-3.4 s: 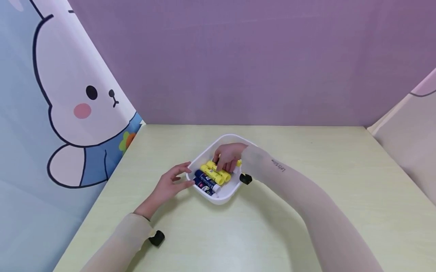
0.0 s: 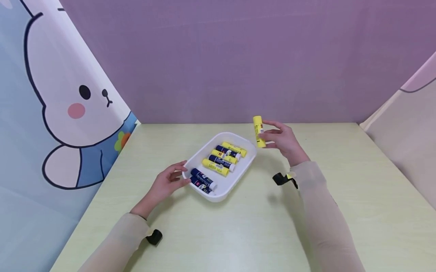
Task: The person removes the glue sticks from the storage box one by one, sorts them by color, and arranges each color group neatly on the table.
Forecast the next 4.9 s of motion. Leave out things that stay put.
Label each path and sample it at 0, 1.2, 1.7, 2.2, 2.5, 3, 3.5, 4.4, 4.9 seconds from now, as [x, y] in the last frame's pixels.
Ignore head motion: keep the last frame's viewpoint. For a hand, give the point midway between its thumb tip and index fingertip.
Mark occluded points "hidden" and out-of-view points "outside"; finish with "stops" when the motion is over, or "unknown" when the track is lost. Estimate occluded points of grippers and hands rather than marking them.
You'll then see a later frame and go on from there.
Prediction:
yellow glue stick: [259, 131] [275, 144] [275, 152] [274, 154] stops
right hand: [260, 128] [275, 140] [275, 147] [273, 150] [273, 150] [276, 149] [278, 143] [262, 137] [250, 139]

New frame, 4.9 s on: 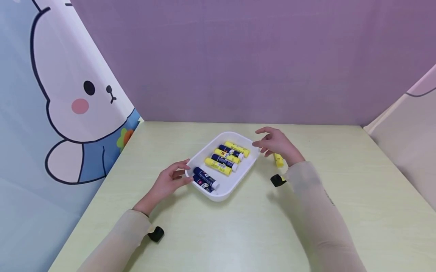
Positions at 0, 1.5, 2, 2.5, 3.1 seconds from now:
yellow glue stick: [218, 166] [218, 166] [215, 169] [212, 170] [211, 172]
right hand: [253, 139] [220, 160] [215, 166] [211, 172] [212, 172]

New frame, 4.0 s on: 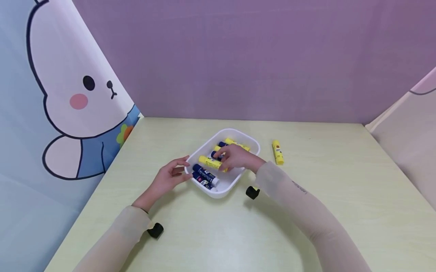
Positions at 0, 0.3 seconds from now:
yellow glue stick: [213, 164] [216, 155]

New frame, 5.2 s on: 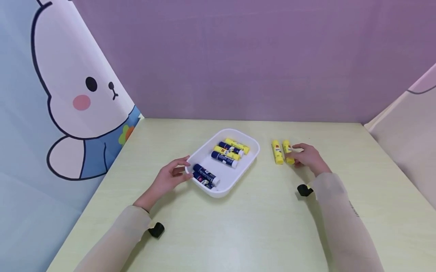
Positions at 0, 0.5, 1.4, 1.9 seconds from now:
right hand: [288, 151] [286, 144] [265, 133] [249, 134]

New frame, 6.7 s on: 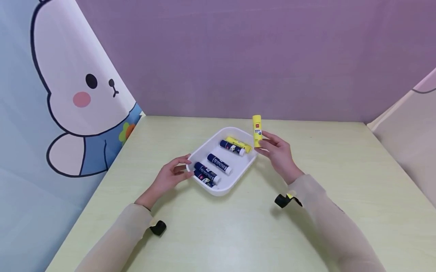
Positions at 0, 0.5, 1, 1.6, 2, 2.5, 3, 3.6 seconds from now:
yellow glue stick: [258, 131] [271, 137] [281, 141] [294, 144] [298, 145] [300, 147] [297, 149] [295, 151]
right hand: [260, 136] [271, 142] [282, 146] [295, 148] [300, 150] [301, 151] [299, 152] [297, 152]

